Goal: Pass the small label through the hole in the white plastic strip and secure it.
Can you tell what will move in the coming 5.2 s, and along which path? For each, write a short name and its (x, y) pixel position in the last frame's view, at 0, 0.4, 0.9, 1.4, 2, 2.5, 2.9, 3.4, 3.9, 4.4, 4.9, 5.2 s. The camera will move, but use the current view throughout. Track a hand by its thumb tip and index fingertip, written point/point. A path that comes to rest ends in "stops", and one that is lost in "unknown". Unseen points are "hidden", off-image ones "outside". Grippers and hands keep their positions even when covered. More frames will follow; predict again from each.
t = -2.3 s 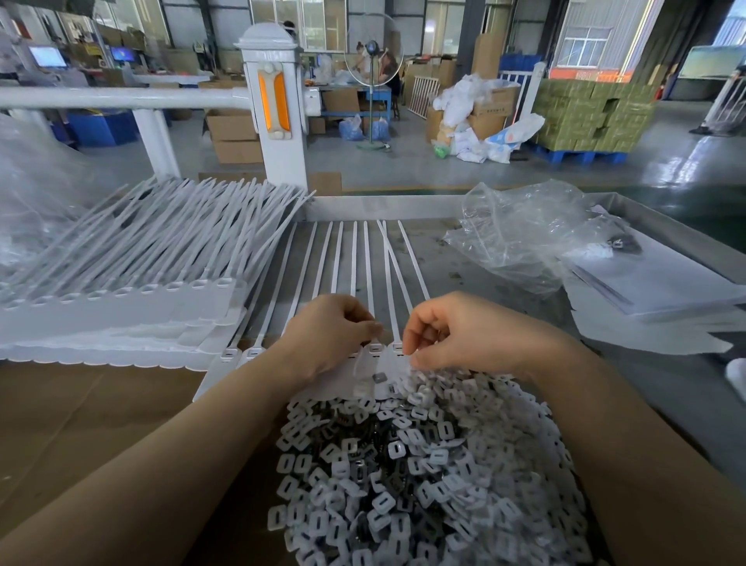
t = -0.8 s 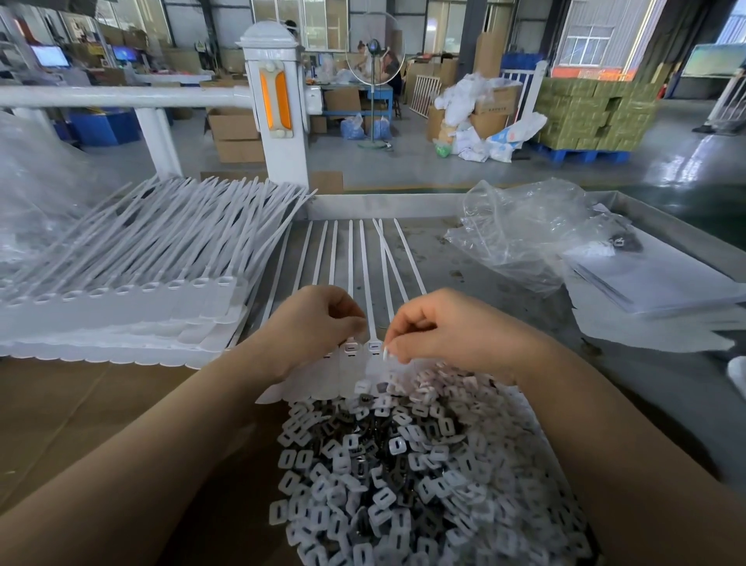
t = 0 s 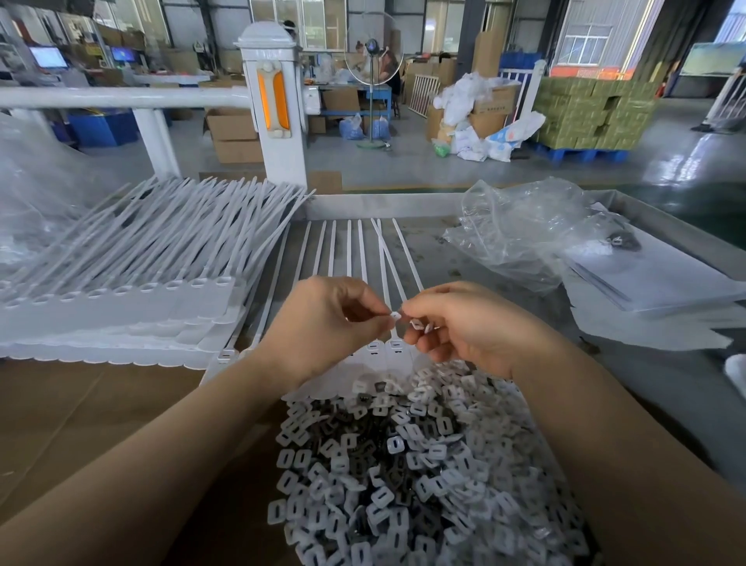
small white slotted label: (395, 316) (402, 322) (419, 344) (418, 346) hidden hidden hidden hidden hidden hidden hidden hidden
small white slotted label: hidden hidden hidden hidden hidden (380, 386) (383, 374) (397, 338) (442, 340) (444, 344) hidden hidden
left hand: (395, 322)/(392, 324) (393, 326)/(391, 320) (394, 347)/(396, 345) (395, 346)/(403, 339) (398, 335)/(433, 334) (360, 329)/(395, 326) (362, 329)/(393, 330) (378, 330)/(400, 333) (383, 330)/(406, 335) (386, 333)/(407, 336) (413, 340)/(455, 327) (422, 344)/(458, 326)
right hand: (400, 312)/(399, 325) (401, 319)/(404, 324) (414, 332)/(419, 340) (411, 338)/(421, 342) (426, 311)/(425, 320) (380, 385)/(367, 374) (385, 375)/(372, 370) (393, 345)/(397, 342) (445, 335)/(442, 338) (442, 340)/(444, 342) (444, 304)/(446, 319) (443, 303)/(444, 320)

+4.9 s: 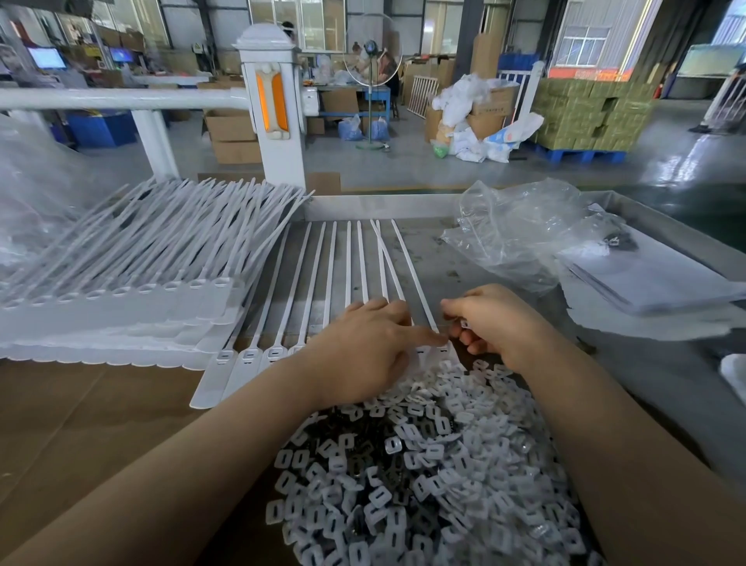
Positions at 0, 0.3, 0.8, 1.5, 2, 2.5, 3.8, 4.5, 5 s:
white plastic strip of ten seal ties: (333, 305) (333, 306) (333, 305) (333, 306) (336, 306) (336, 306) (369, 286) (367, 279) (370, 266)
left hand: (411, 341)/(453, 329) (420, 346)/(456, 327) (414, 342)/(447, 333) (335, 409)/(374, 342) (341, 404)/(376, 335) (342, 401)/(375, 333) (376, 406)/(414, 310) (366, 362)/(393, 293) (370, 319)/(357, 279)
right hand: (442, 305)/(444, 320) (441, 305)/(442, 321) (440, 304)/(440, 321) (372, 404)/(365, 396) (436, 346)/(414, 352) (432, 376)/(412, 387) (467, 298)/(480, 319) (458, 303)/(451, 306) (446, 299)/(455, 259)

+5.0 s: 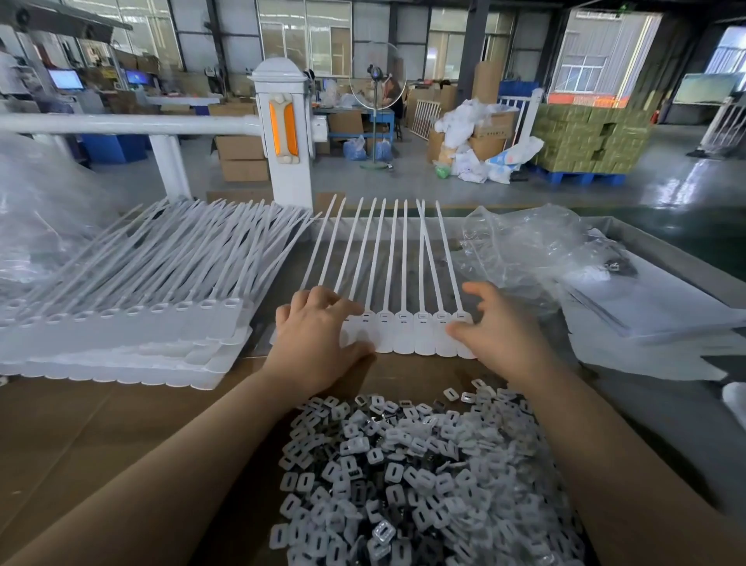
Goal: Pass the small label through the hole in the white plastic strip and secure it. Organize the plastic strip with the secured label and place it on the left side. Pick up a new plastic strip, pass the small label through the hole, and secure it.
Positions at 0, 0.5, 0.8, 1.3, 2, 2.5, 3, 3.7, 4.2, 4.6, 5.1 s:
white plastic strip of ten seal ties: (377, 287) (379, 282) (379, 274) stops
white plastic strip of ten seal ties: (152, 289) (152, 289) (152, 289) (152, 289) (162, 297) (124, 284) (173, 263) (358, 228) (398, 287) (397, 306) (398, 311)
left hand: (376, 339)/(363, 300) (366, 358)/(381, 332) (378, 348)/(380, 318) (293, 302)/(258, 253) (247, 294)/(222, 306) (208, 266)/(191, 248) (328, 244)/(326, 216) (291, 250)/(294, 248) (279, 352)/(277, 293) (332, 378)/(358, 320) (327, 383)/(368, 340)
right hand: (450, 320)/(459, 282) (417, 345)/(391, 330) (412, 347)/(398, 320) (411, 346)/(403, 318) (402, 348)/(395, 317) (392, 331)/(386, 318) (378, 314)/(360, 278) (447, 274)/(434, 275) (493, 298)/(485, 301) (484, 320)/(480, 321) (396, 342)/(379, 336)

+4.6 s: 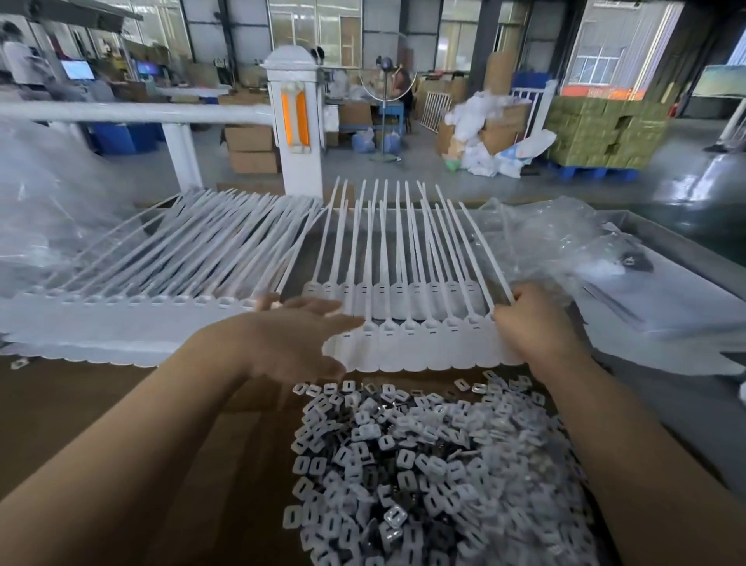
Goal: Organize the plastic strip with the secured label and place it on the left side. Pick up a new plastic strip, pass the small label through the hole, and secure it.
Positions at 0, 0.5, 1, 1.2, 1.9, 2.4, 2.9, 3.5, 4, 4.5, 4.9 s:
white plastic strip of ten seal ties: (410, 296) (412, 300) (427, 303) stops
small metal locking insert: hidden hidden hidden hidden hidden hidden (369, 408) (368, 380) (384, 318) (381, 321) (376, 314)
left hand: (345, 367)/(370, 310) (340, 371)/(380, 329) (314, 373)/(379, 340) (315, 369)/(378, 344) (335, 388)/(378, 338) (347, 371)/(378, 338) (351, 359)/(378, 338) (358, 337)/(379, 334) (380, 317)/(380, 321) (377, 322)/(379, 326) (375, 313)/(370, 322)
right hand: (497, 312)/(493, 313) (410, 332)/(392, 326) (359, 392)/(353, 387) (363, 395)/(347, 387) (377, 398)/(361, 394) (375, 408)/(365, 400) (368, 415)/(353, 403) (363, 379)/(365, 378) (389, 318)/(384, 319) (391, 318)/(380, 312) (385, 317)/(378, 303)

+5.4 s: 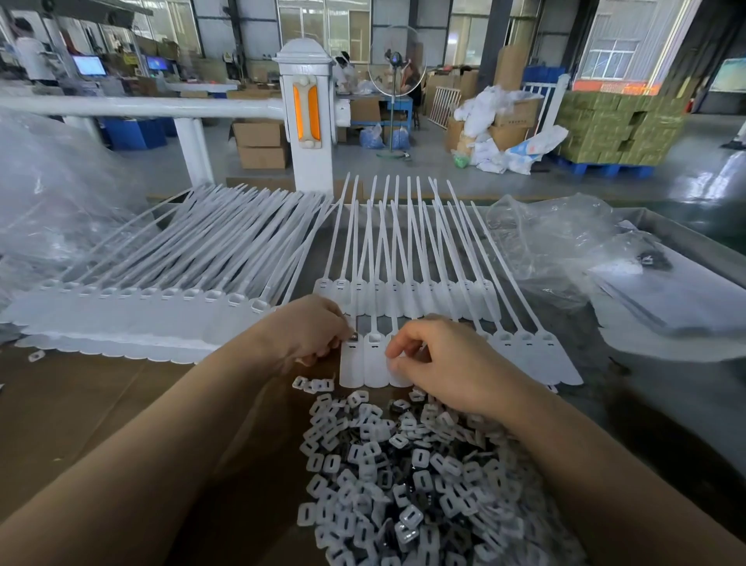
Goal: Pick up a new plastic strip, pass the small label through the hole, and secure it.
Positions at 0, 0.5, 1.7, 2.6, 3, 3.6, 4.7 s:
small white slotted label: hidden hidden (355, 401) (391, 325) (366, 331) (356, 335) (369, 322)
left hand: (347, 333)/(350, 341) (350, 331)/(341, 343) (358, 331)/(345, 340) (391, 318)/(391, 316) (364, 319)/(369, 323) (359, 328)/(355, 337) (366, 324)/(365, 311)
right hand: (388, 357)/(382, 355) (385, 360)/(381, 355) (355, 398)/(333, 390) (396, 319)/(394, 323) (400, 350)/(398, 348) (400, 349)/(398, 350) (396, 327)/(394, 331)

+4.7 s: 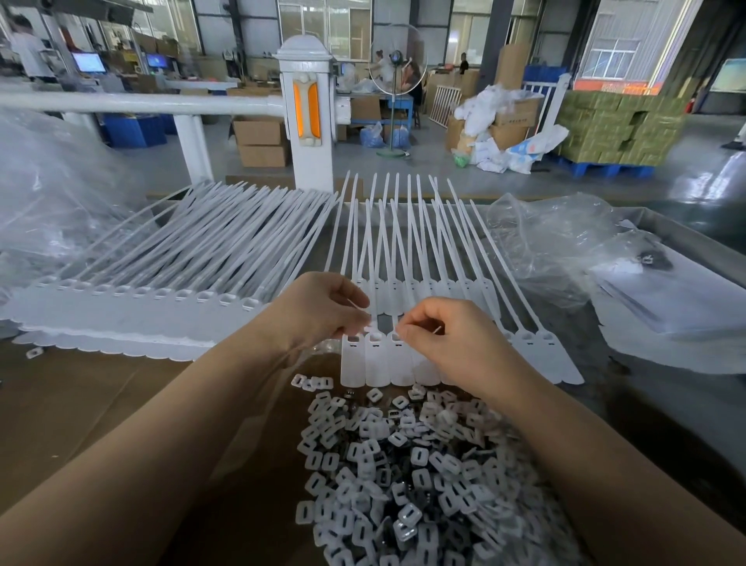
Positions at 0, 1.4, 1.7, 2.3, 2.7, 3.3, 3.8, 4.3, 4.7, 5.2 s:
small white slotted label: (368, 320) (350, 333) (347, 332) (352, 340) hidden hidden hidden hidden hidden hidden
left hand: (366, 322)/(365, 309) (348, 326)/(348, 319) (346, 324)/(346, 317) (357, 332)/(347, 328) (354, 336)/(354, 319) (355, 342)/(352, 319) (350, 345)/(356, 321) (361, 312)/(371, 311) (368, 310)/(379, 309) (371, 313)/(380, 309)
right hand: (396, 325)/(393, 329) (391, 345)/(390, 349) (392, 344)/(391, 349) (391, 345)/(390, 349) (386, 360)/(382, 361) (375, 430)/(343, 401) (370, 412)/(370, 410) (375, 393)/(369, 393) (374, 430)/(361, 410) (380, 405)/(374, 404)

